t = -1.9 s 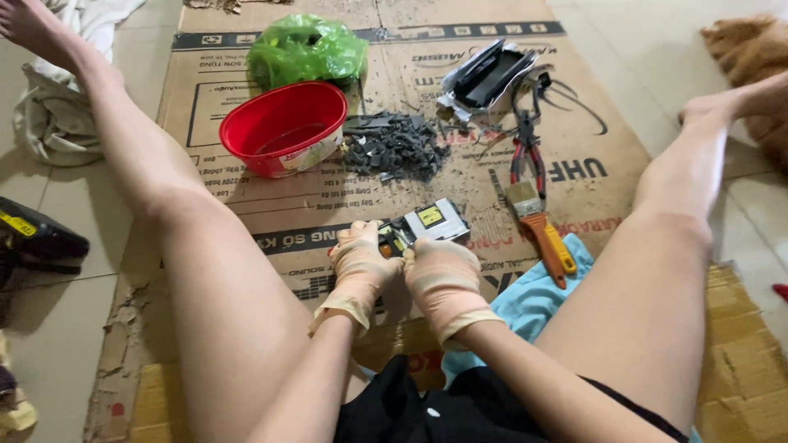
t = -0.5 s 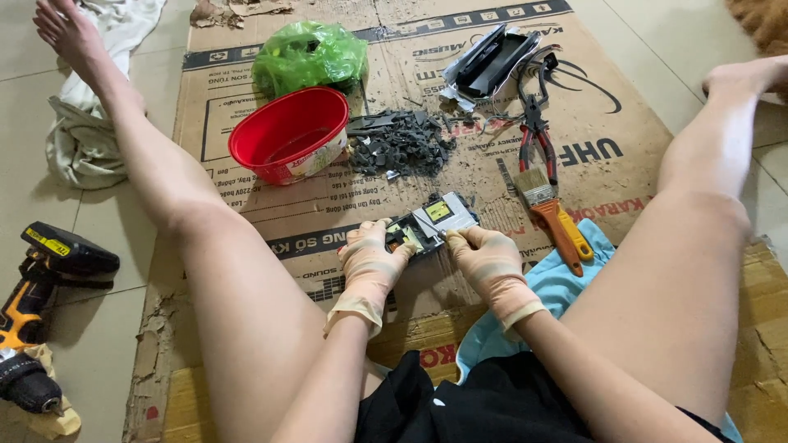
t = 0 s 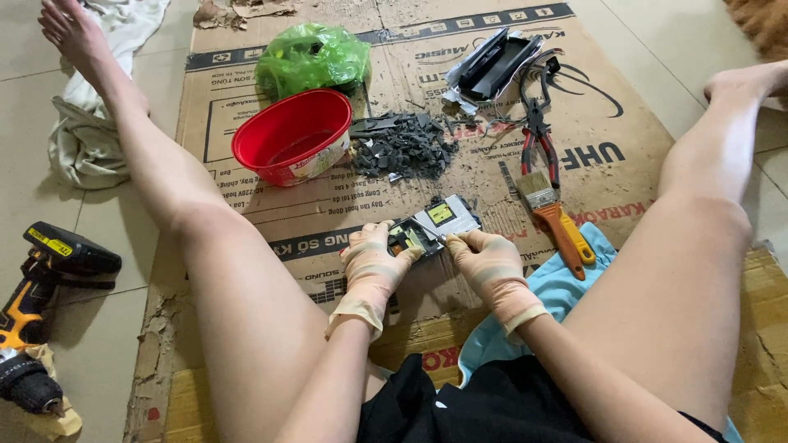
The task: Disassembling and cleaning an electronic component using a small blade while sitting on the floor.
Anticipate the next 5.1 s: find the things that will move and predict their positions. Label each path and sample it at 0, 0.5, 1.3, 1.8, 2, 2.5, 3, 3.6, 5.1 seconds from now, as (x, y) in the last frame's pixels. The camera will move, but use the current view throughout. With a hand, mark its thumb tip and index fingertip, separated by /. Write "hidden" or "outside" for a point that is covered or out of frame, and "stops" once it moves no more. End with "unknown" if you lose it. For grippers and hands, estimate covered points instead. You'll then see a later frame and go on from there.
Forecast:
wooden-handled screwdriver: (440, 237) (486, 216) (449, 262) (428, 253) (437, 242) (450, 246) (463, 249) (485, 243) (462, 231)
left hand: (418, 252)/(392, 227) (411, 243)/(393, 226) (403, 240)/(390, 225) (415, 252)/(392, 225) (416, 251)/(391, 225) (413, 250)/(391, 225) (417, 255)/(393, 228) (421, 266)/(389, 224) (406, 267)/(382, 228)
right hand: (450, 245)/(451, 243) (489, 225)/(495, 213) (450, 276)/(451, 257) (433, 285)/(433, 253) (438, 256)/(445, 233) (449, 263)/(450, 243) (467, 253)/(470, 253) (493, 253)/(493, 245) (473, 239)/(470, 228)

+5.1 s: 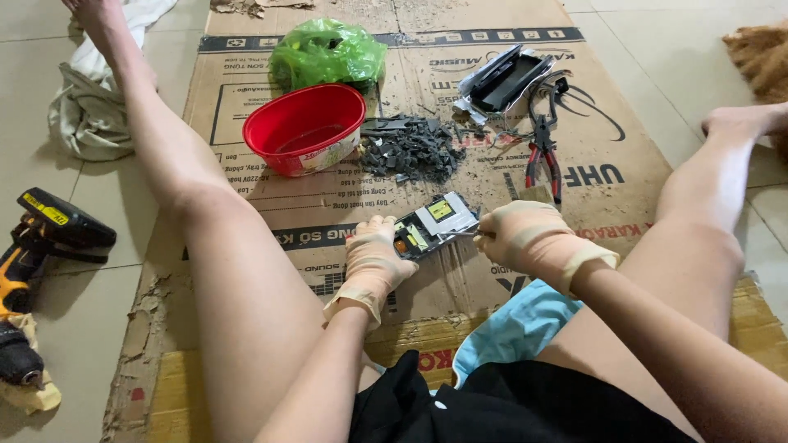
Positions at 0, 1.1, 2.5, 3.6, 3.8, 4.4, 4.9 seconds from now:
wooden-handled screwdriver: (473, 233) (509, 232) (481, 248) (481, 254) (496, 243) (504, 242) (504, 242)
small knife with yellow handle: (578, 238) (578, 238) (578, 238) (578, 238) (578, 238) (554, 220) (536, 221)
left hand: (413, 264)/(391, 224) (431, 245)/(408, 236) (427, 239)/(420, 237) (446, 285)/(427, 264) (430, 284)/(415, 243) (402, 251)/(401, 226) (424, 251)/(398, 210)
right hand: (484, 241)/(480, 231) (513, 235)/(516, 245) (486, 259)/(487, 247) (480, 268)/(483, 254) (497, 255)/(498, 246) (564, 217)/(572, 218) (533, 214)/(538, 218)

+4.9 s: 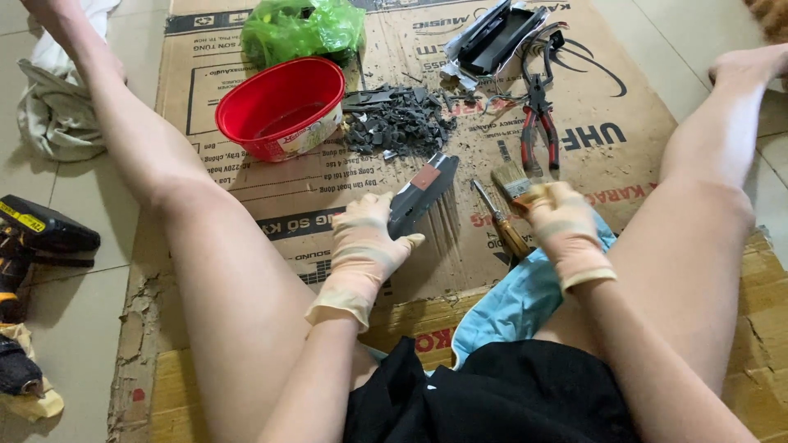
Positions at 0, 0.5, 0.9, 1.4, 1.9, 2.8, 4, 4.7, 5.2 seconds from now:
small knife with yellow handle: (533, 197) (483, 187) (468, 183) (475, 190) (460, 181) (457, 181) (453, 189) (475, 191) (483, 182)
left hand: (416, 237)/(388, 195) (410, 229)/(389, 204) (406, 232)/(390, 210) (405, 231)/(389, 210) (401, 234)/(390, 212) (401, 234)/(390, 219) (397, 236)/(387, 212) (411, 229)/(390, 205) (439, 226)/(423, 189)
right hand: (530, 189)/(536, 193) (487, 189)/(492, 197) (472, 186)/(483, 207) (477, 198)/(485, 211) (460, 183)/(470, 198) (462, 184)/(473, 199) (455, 192)/(460, 205) (476, 185)/(474, 207) (468, 183)/(476, 194)

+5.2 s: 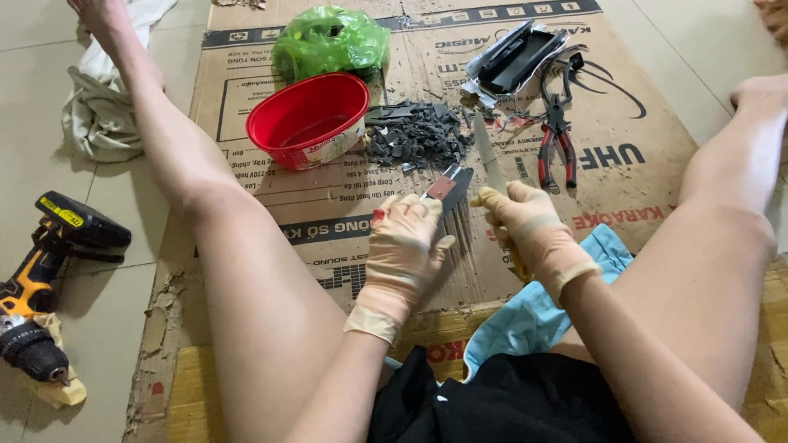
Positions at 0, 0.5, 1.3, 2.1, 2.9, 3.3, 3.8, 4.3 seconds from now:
small knife with yellow handle: (497, 191) (501, 214) (474, 173) (473, 188) (470, 184) (479, 194) (464, 189) (463, 195)
left hand: (452, 233)/(437, 196) (459, 215)/(463, 181) (424, 234)/(403, 213) (419, 238)/(401, 217) (417, 244)/(403, 215) stops
right hand: (482, 192)/(489, 202) (498, 205)/(487, 227) (484, 178)/(482, 185) (476, 190)/(479, 197) (474, 189)/(477, 194) (487, 195)/(488, 214) (465, 195)/(469, 204) (472, 199)/(469, 209)

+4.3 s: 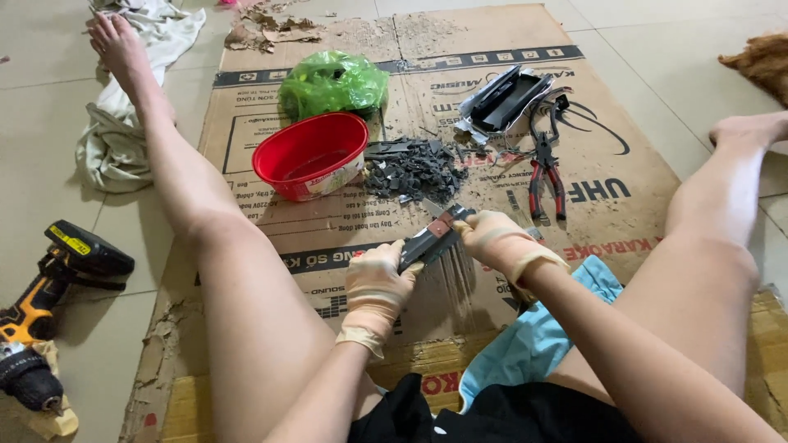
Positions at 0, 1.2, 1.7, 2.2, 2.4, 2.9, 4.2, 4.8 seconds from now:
small knife with yellow handle: (459, 225) (447, 239) (437, 232) (457, 239) (487, 225) (483, 224) (471, 240) (467, 252)
right hand: (467, 229)/(465, 239) (448, 243)/(455, 242) (441, 237)/(440, 241) (459, 247)/(455, 256) (485, 234)/(489, 241) (488, 231)/(489, 244) (471, 245)/(475, 252) (470, 249)/(473, 262)

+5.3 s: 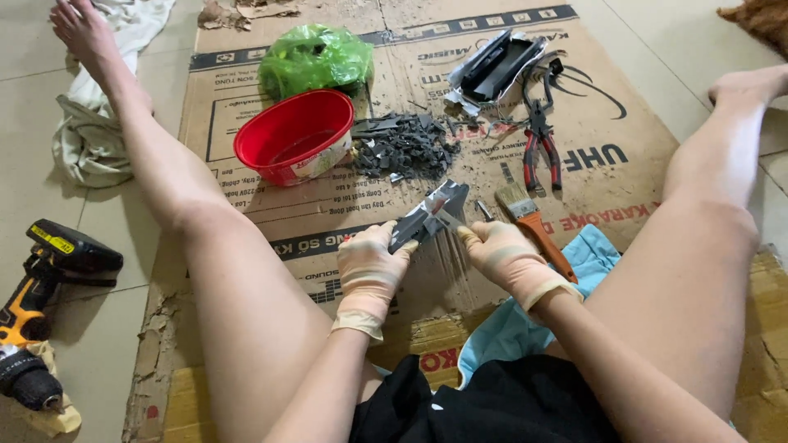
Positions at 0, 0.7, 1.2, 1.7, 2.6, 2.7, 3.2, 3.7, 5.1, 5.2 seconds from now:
flat black and silver electronic component: (425, 218) (434, 210) (434, 203) (420, 199) (431, 207) (431, 206) (430, 221) stops
small knife with yellow handle: (461, 229) (466, 236) (474, 225) (491, 217) (465, 205) (455, 217) (453, 231) (458, 222) (464, 225) (481, 229)
left hand: (411, 249)/(395, 224) (429, 230)/(428, 198) (427, 212)/(429, 200) (389, 171)/(387, 160) (421, 231)/(403, 218) (420, 233)/(402, 222) (415, 247)/(401, 238) stops
right hand: (472, 231)/(472, 242) (471, 249)/(465, 243) (473, 230)/(469, 233) (488, 213)/(476, 226) (464, 217)/(468, 206) (460, 222)/(465, 213) (452, 235)/(465, 245) (459, 228)/(471, 235) (471, 231)/(484, 257) (474, 231)/(490, 256)

